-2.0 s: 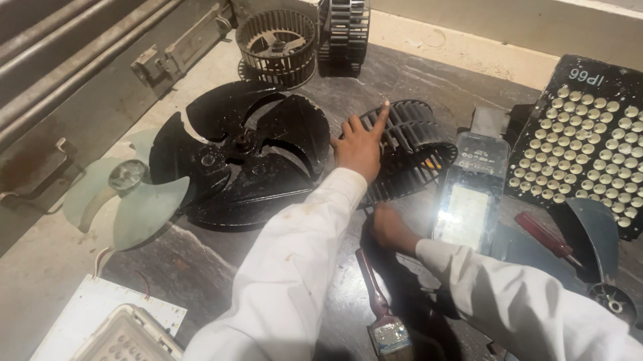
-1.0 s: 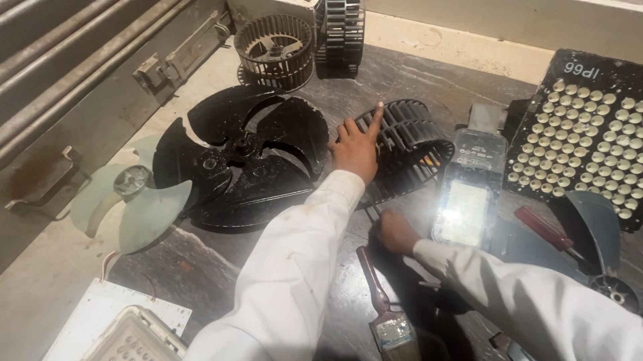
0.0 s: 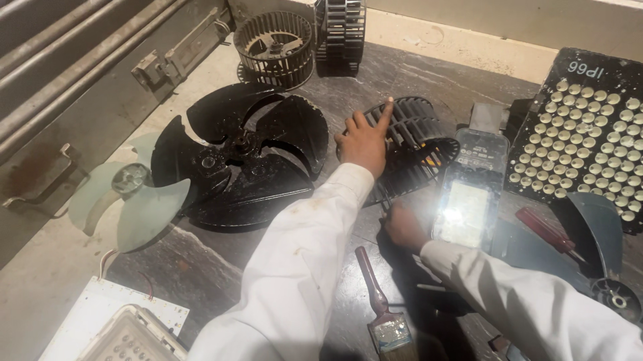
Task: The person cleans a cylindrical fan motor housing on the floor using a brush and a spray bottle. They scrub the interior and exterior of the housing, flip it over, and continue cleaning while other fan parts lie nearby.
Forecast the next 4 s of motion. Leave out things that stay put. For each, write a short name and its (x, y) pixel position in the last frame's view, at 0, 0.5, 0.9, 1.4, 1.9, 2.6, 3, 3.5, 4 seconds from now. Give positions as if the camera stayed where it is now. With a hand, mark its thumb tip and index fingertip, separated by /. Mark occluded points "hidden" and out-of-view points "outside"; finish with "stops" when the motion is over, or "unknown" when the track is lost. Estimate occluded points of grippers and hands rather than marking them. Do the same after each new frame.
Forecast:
right hand: (382, 215)/(394, 208) (381, 219)/(389, 212) (382, 231)/(389, 228) (392, 225)/(395, 229) (387, 225)/(399, 221) (388, 211)/(393, 211) (387, 221)/(397, 220) (393, 219)/(393, 218) (391, 209)/(392, 207)

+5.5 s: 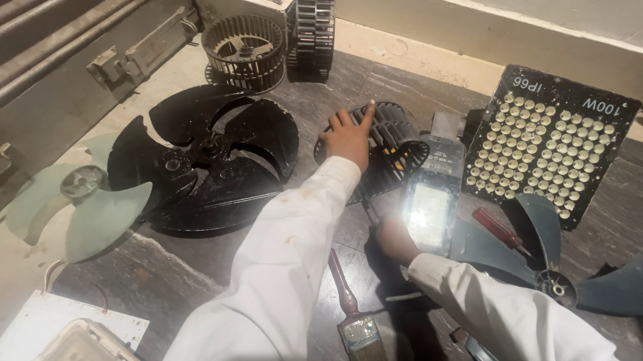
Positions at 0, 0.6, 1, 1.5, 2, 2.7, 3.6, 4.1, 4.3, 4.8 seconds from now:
black cylindrical blower wheel: (382, 144) (381, 143) (380, 146) (371, 149) (359, 156) (352, 163) (348, 180) stops
orange-handled toothbrush: (372, 214) (364, 199) (371, 210) (388, 211) hidden hidden (367, 198) (416, 188) (416, 187) (408, 194)
left hand: (357, 144)/(371, 101) (364, 138)/(379, 98) (360, 145)/(375, 104) (352, 157)/(360, 115) (344, 177)/(337, 120) (344, 176)/(313, 131) (338, 195)/(309, 173) (336, 170)/(306, 165) (333, 177)/(310, 169) (343, 160)/(317, 143)
right hand: (372, 224)/(377, 226) (362, 209)/(371, 209) (368, 218)/(377, 222) (397, 225)/(402, 222) (394, 217)/(396, 205) (390, 226)/(396, 205) (379, 209)/(392, 211) (414, 207)/(428, 211) (421, 205)/(430, 206) (403, 217)/(413, 225)

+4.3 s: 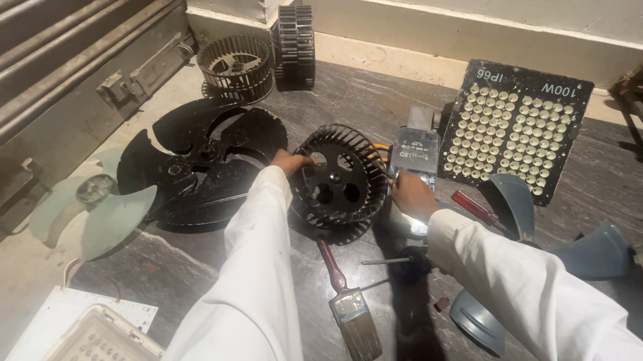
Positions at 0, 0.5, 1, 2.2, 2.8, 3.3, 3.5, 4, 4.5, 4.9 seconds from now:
black cylindrical blower wheel: (339, 176) (338, 177) (356, 175) (341, 140) (364, 75) stops
dusty beige blower wheel: (235, 68) (235, 68) (235, 68) (235, 68) (235, 68) (235, 68) (235, 68) (235, 68) (254, 62) (290, 65)
orange-handled toothbrush: (390, 168) (384, 177) hidden (345, 157) (347, 164) (331, 155) (323, 144) stops
left hand: (312, 162)/(293, 159) (318, 145)/(296, 134) (355, 146)/(331, 123) (256, 129)/(250, 139) (300, 163)/(293, 164) (312, 154)/(312, 141) (316, 158)/(318, 148) (323, 152)/(319, 144) (319, 143)/(313, 134) (321, 151)/(315, 143)
right hand: (391, 181)/(401, 182) (377, 194)/(389, 202) (392, 202)/(398, 208) (346, 156)/(348, 158) (347, 164)/(350, 166) (336, 156)/(335, 150) (331, 144)/(332, 136) (259, 83)/(246, 63) (242, 74)/(243, 64) (275, 81)/(268, 71)

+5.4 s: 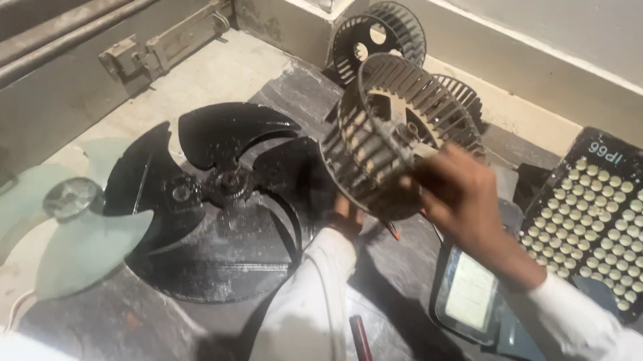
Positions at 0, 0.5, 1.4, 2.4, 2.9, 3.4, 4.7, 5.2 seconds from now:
dusty beige blower wheel: (400, 136) (415, 260) (399, 237) (397, 271) (378, 256) (386, 272) (374, 289) (376, 272)
left hand: (365, 177)/(379, 179) (423, 176)/(396, 186) (413, 287)/(422, 192) (383, 273)/(377, 284) (351, 262)/(342, 254) (356, 288)/(349, 277) (349, 285)/(345, 259) (342, 279)/(334, 267)
right hand: (408, 181)/(410, 175) outside (412, 350)/(385, 329) outside outside outside outside outside

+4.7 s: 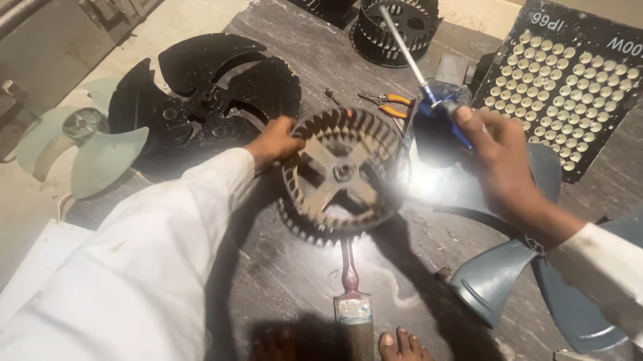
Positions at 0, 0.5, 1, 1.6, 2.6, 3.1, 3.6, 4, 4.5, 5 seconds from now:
blue oil can with long spout: (440, 130) (432, 148) (415, 195) (406, 185) stops
left hand: (303, 145)/(302, 132) (306, 154)/(301, 148) (294, 151)/(284, 135) (297, 151)/(290, 124) stops
right hand: (466, 110)/(451, 138) (463, 122)/(447, 148) (407, 155)/(415, 188) (393, 141)/(402, 173) (397, 145)/(391, 157) (392, 142)/(387, 158) (392, 142)/(390, 163) (392, 140)/(393, 162) (390, 144)/(399, 166) (390, 145)/(399, 165)

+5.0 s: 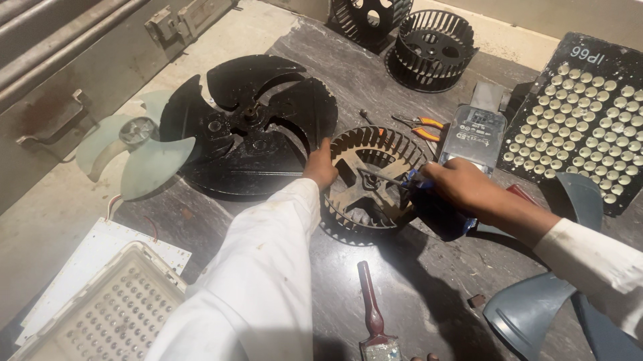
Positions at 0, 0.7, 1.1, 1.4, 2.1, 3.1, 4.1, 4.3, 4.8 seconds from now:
blue oil can with long spout: (440, 207) (429, 188) (432, 188) (439, 196) (451, 208) (478, 207) (468, 214) (456, 212) (431, 223)
right hand: (429, 167)/(436, 188) (413, 143)/(411, 158) (420, 146)/(418, 163) (424, 151)/(420, 166) (433, 163)/(439, 187) (467, 160)/(474, 196) (457, 165)/(460, 189) (439, 173)/(440, 188) (405, 183)/(414, 206)

